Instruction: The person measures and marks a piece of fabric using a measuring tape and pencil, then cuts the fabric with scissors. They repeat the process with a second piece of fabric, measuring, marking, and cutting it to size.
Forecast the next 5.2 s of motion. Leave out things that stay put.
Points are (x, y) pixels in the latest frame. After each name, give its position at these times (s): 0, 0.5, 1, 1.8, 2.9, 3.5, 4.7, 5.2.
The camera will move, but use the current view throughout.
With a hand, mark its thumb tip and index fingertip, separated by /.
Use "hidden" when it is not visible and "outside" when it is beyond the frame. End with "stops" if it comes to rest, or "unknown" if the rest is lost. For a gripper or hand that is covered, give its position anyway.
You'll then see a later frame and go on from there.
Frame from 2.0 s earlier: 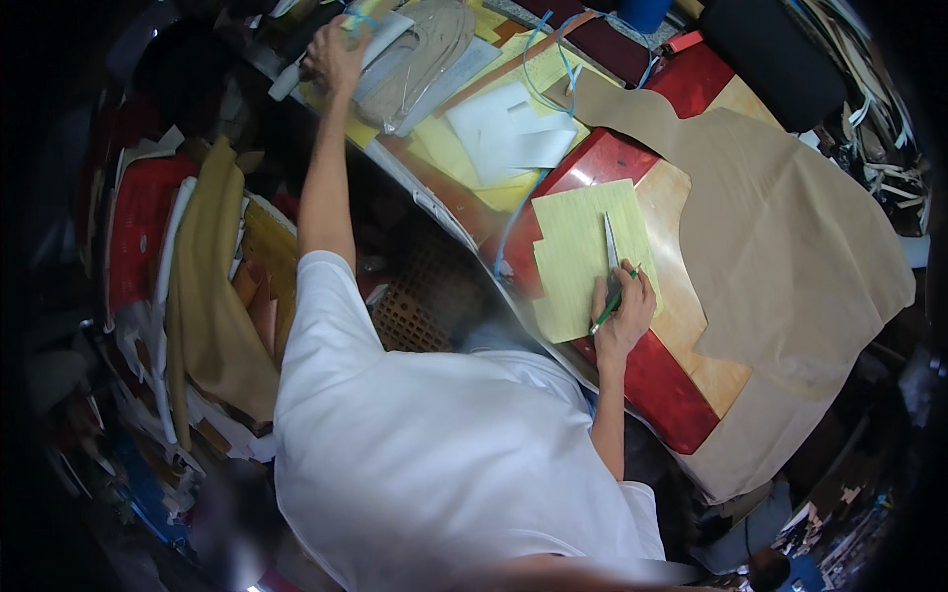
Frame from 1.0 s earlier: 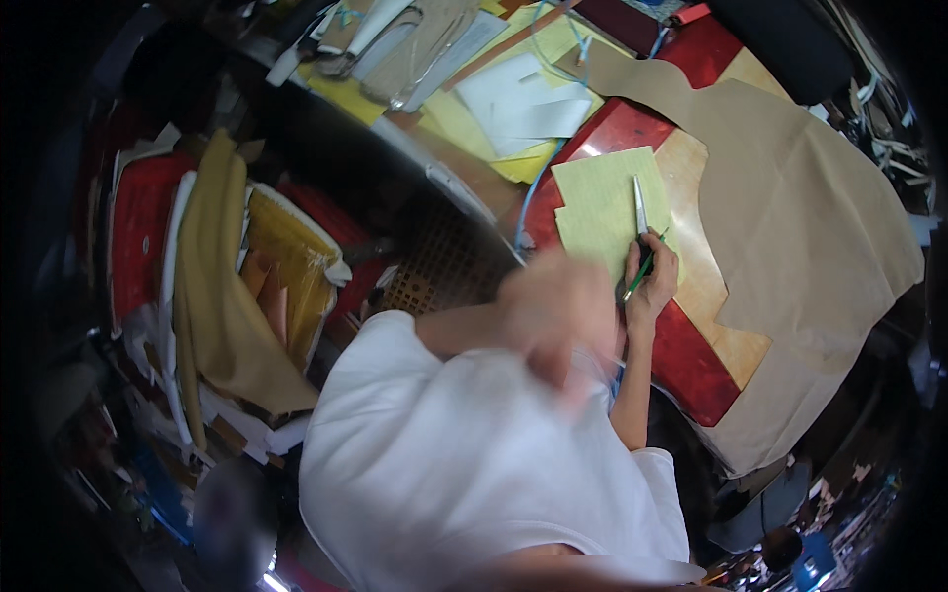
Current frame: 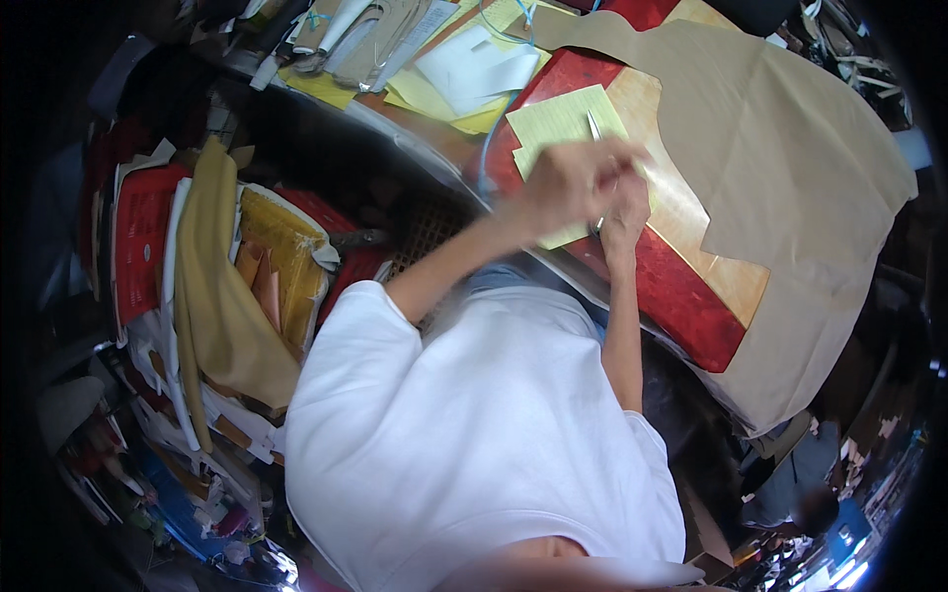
blue-handled scissors: (598, 155) (624, 176) (617, 175) (481, 76) stops
green pencil: (625, 195) (639, 196) (633, 189) (493, 79) (671, 197) (737, 353) (752, 341) (756, 278)
notched yellow sheet: (570, 155) (575, 177) (598, 164) (457, 77) (451, 71) stops
large tan fabric: (778, 185) (778, 185) (778, 185) (778, 185) (778, 185) (778, 185) (761, 304) (754, 283)
pink measuring strip: (441, 33) (441, 33) (441, 33) (441, 33) hidden (711, 232) (707, 90) (656, 71)
left hand: (630, 195)/(630, 168) (570, 151)/(546, 119) (563, 135)/(541, 117) (432, 22)/(430, 8) outside (689, 222)/(699, 199) (674, 65)/(693, 60) (648, 70)/(644, 51)
right hand: (600, 181)/(609, 167) (616, 175)/(631, 170) (612, 171)/(626, 166) (469, 78)/(492, 64) (661, 174)/(666, 165) (736, 337)/(750, 336) (755, 317)/(769, 324) (743, 253)/(761, 260)

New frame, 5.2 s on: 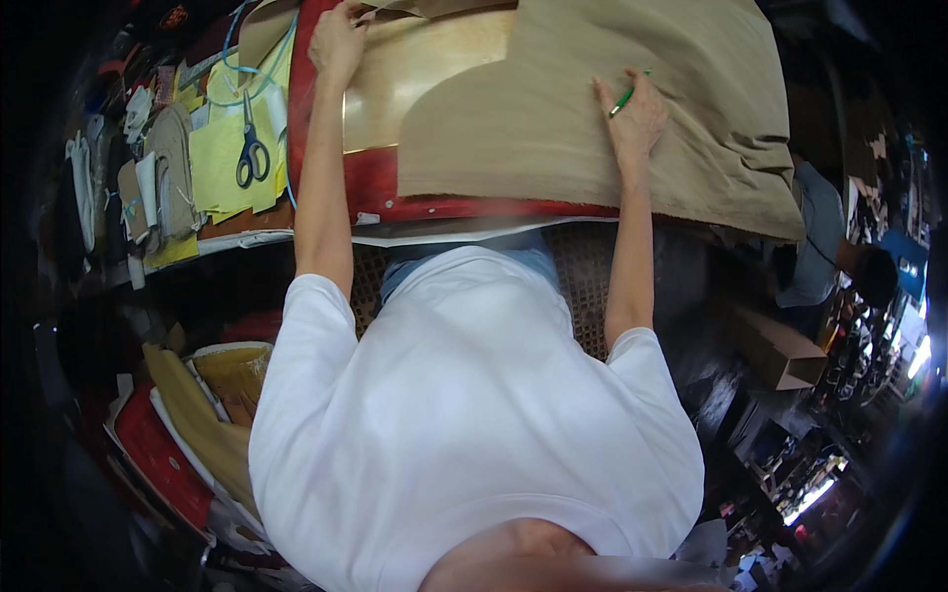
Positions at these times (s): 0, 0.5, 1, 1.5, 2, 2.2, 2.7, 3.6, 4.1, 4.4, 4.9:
green pencil: (627, 96) (667, 92) (452, 63) (342, 95) (262, 134) stops
large tan fabric: (622, 104) (604, 34) (608, 131) stops
pink measuring strip: (382, 4) (450, 134) (445, 136) (445, 136) (445, 136) (450, 132) (480, 155) (487, 152) stops
white marking pen: hidden hidden hidden (233, 81) (476, 103) (630, 143) (668, 169) (666, 152) (483, 144) (438, 153) (667, 177)
left hand: (371, 12)/(358, 0) (454, 152)/(440, 118) (234, 81)/(231, 77) (235, 86)/(218, 85) (458, 126)/(446, 84) (504, 137)/(509, 114) (523, 174)/(545, 157) (530, 170)/(551, 154) (410, 155)/(416, 144) stops
right hand: (595, 84)/(622, 76) (654, 69)/(657, 64) (448, 57)/(448, 46) (283, 130)/(265, 124) (472, 119)/(457, 90) (613, 132)/(611, 119) (688, 161)/(658, 154) (672, 154)/(665, 139) (481, 144)/(480, 139) (435, 157)/(442, 148) (665, 167)/(658, 171)

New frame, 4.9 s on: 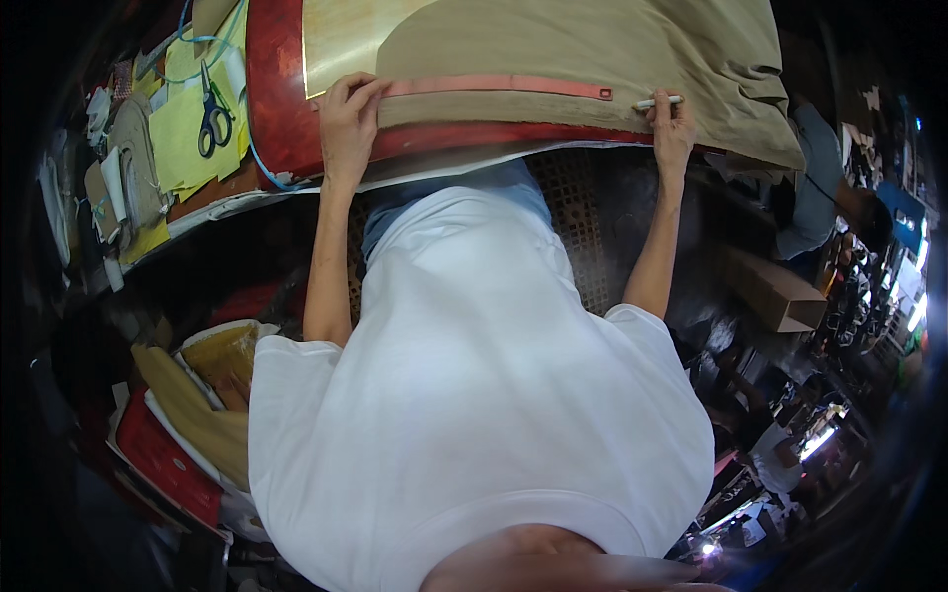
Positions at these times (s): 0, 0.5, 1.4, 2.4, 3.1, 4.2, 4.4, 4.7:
pink measuring strip: (464, 83) (461, 83) (460, 82) (457, 67) (459, 68) (424, 51) stops
white marking pen: (659, 101) (536, 49) (638, 91) (522, 41) (630, 71) (589, 67) (588, 66) (582, 50)
left hand: (382, 92)/(387, 80) (531, 144)/(515, 90) (545, 155)/(526, 82) (541, 145)/(523, 75) (542, 146)/(522, 72) (517, 115)/(499, 51) (516, 111)/(501, 51) (520, 111)/(505, 55)
right hand: (657, 90)/(649, 95) (535, 49)/(534, 42) (643, 80)/(632, 85) (520, 46)/(527, 38) (628, 64)/(622, 67) (586, 69)/(583, 57) (581, 70)/(581, 59) (570, 50)/(569, 41)

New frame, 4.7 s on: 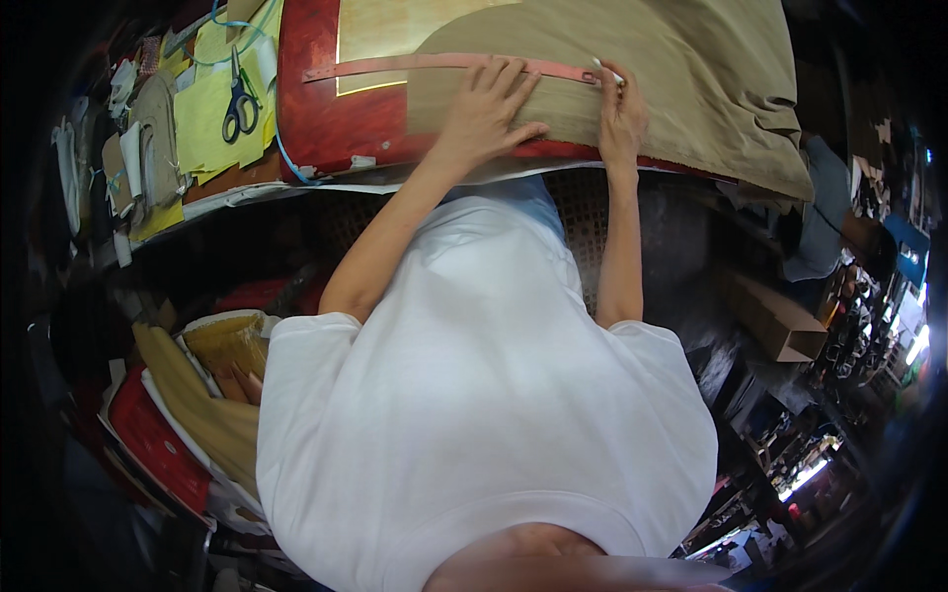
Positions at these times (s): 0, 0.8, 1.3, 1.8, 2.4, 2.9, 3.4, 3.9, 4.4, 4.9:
pink measuring strip: (452, 61) (452, 61) (454, 40) (452, 45) (455, 44) (492, 18) (493, 25) stops
white marking pen: (609, 73) (619, 68) (630, 67) (449, 27) (618, 59) (648, 64) (654, 67) (649, 63) (651, 51) (514, 11)
left hand: (545, 127)/(535, 72) (554, 131)/(538, 75) (554, 105)/(541, 50) (542, 103)/(541, 53) (554, 108)/(541, 56) (594, 87)/(582, 37) (598, 92)/(586, 44) (599, 95)/(587, 45) (598, 94)/(585, 46) (590, 91)/(582, 50)
right hand: (597, 72)/(597, 63) (615, 59)/(607, 63) (635, 59)/(619, 63) (444, 21)/(450, 17) (620, 48)/(611, 55) (644, 62)/(639, 51) (653, 64)/(644, 56) (651, 51)/(642, 56) (647, 45)/(643, 45) (511, 11)/(514, 5)

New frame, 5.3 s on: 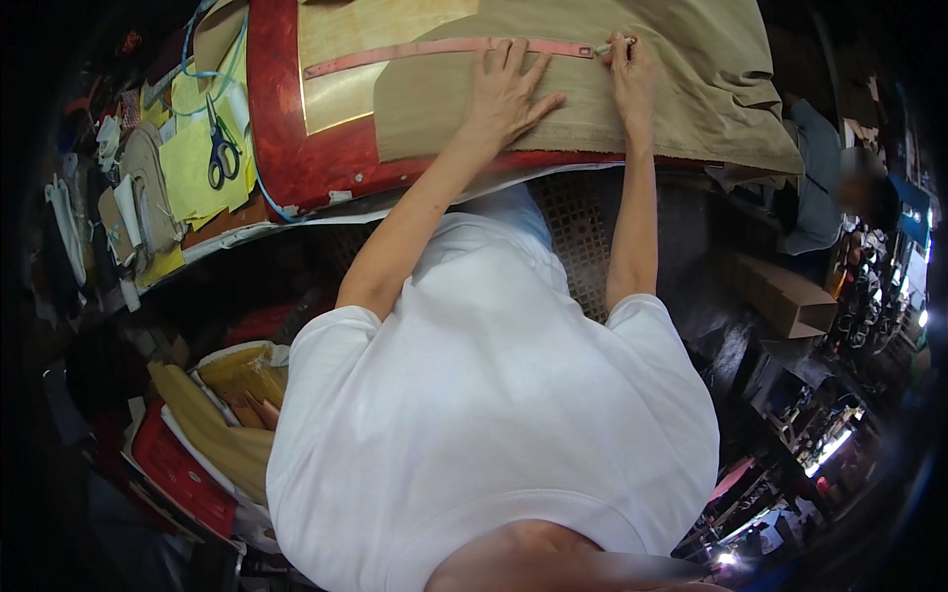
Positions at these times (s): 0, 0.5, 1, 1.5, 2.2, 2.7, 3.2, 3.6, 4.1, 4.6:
pink measuring strip: (449, 44) (460, 28) (455, 29) (460, 28) (458, 45) (457, 45) (435, 62) (217, 163) (192, 160) (192, 160)
white marking pen: (613, 46) (635, 49) (494, 2) (624, 30) (618, 61) (579, 48) (635, 56) (386, 89) (232, 130) (232, 130)
left hand: (562, 97)/(546, 52) (569, 80)/(555, 35) (566, 79)/(556, 33) (570, 80)/(555, 37) (533, 65)/(538, 41) (531, 69)/(538, 46) (501, 50)/(519, 29) (235, 62)/(240, 50) (232, 116)/(211, 121) (205, 97)/(219, 76)
right hand: (618, 39)/(613, 48) (644, 47)/(631, 41) (489, 7)/(501, 4) (619, 21)/(616, 26) (628, 52)/(610, 58) (581, 37)/(580, 45) (629, 49)/(619, 44) (378, 100)/(381, 85) (245, 157)/(225, 130) (327, 155)/(318, 154)

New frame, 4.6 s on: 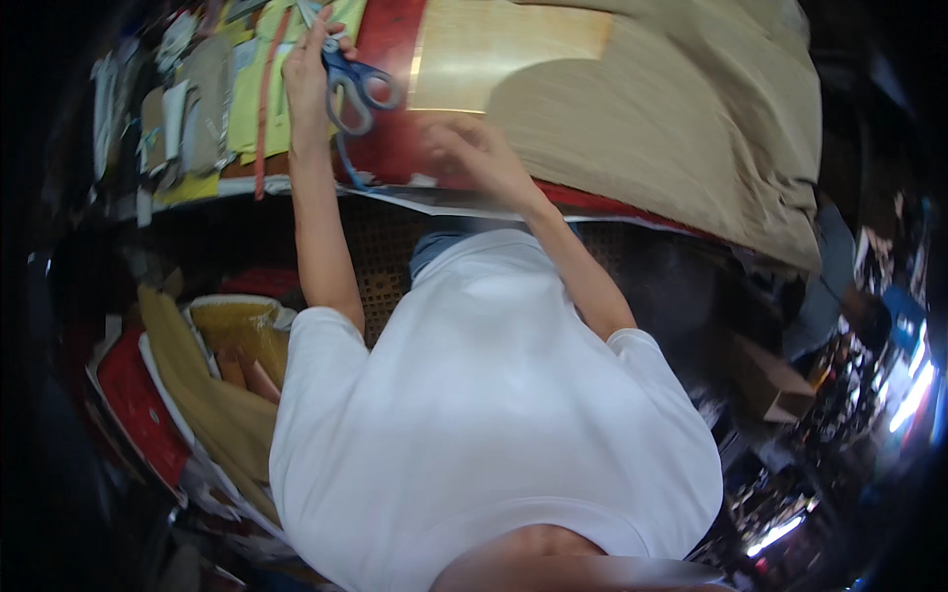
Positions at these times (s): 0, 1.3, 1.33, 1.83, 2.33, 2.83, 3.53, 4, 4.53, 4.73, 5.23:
blue-handled scissors: (338, 67) (670, 280) (669, 272) (665, 249) (677, 217) (686, 181) (713, 200) (720, 155) (713, 138) (710, 137) (695, 123)
large tan fabric: (674, 118) (717, 167) (717, 167) (710, 165) (705, 159) (705, 154) (701, 119) (698, 117) (694, 121) stops
left hand: (318, 27)/(336, 13) (658, 216)/(668, 207) (657, 217)/(667, 208) (657, 219)/(664, 210) (654, 221)/(659, 212) (653, 225)/(661, 216) (644, 197)/(640, 190) (633, 200)/(629, 191) (636, 216)/(635, 207) (635, 218)/(633, 209) (636, 224)/(631, 216)
right hand: (435, 136)/(419, 131) (666, 306)/(658, 310) (664, 297)/(657, 301) (653, 269)/(649, 281) (668, 230)/(657, 255) (682, 193)/(662, 213) (751, 198)/(707, 239) (745, 158)/(726, 191) (732, 164)/(736, 170) (731, 167)/(738, 169) (705, 148)/(720, 153)

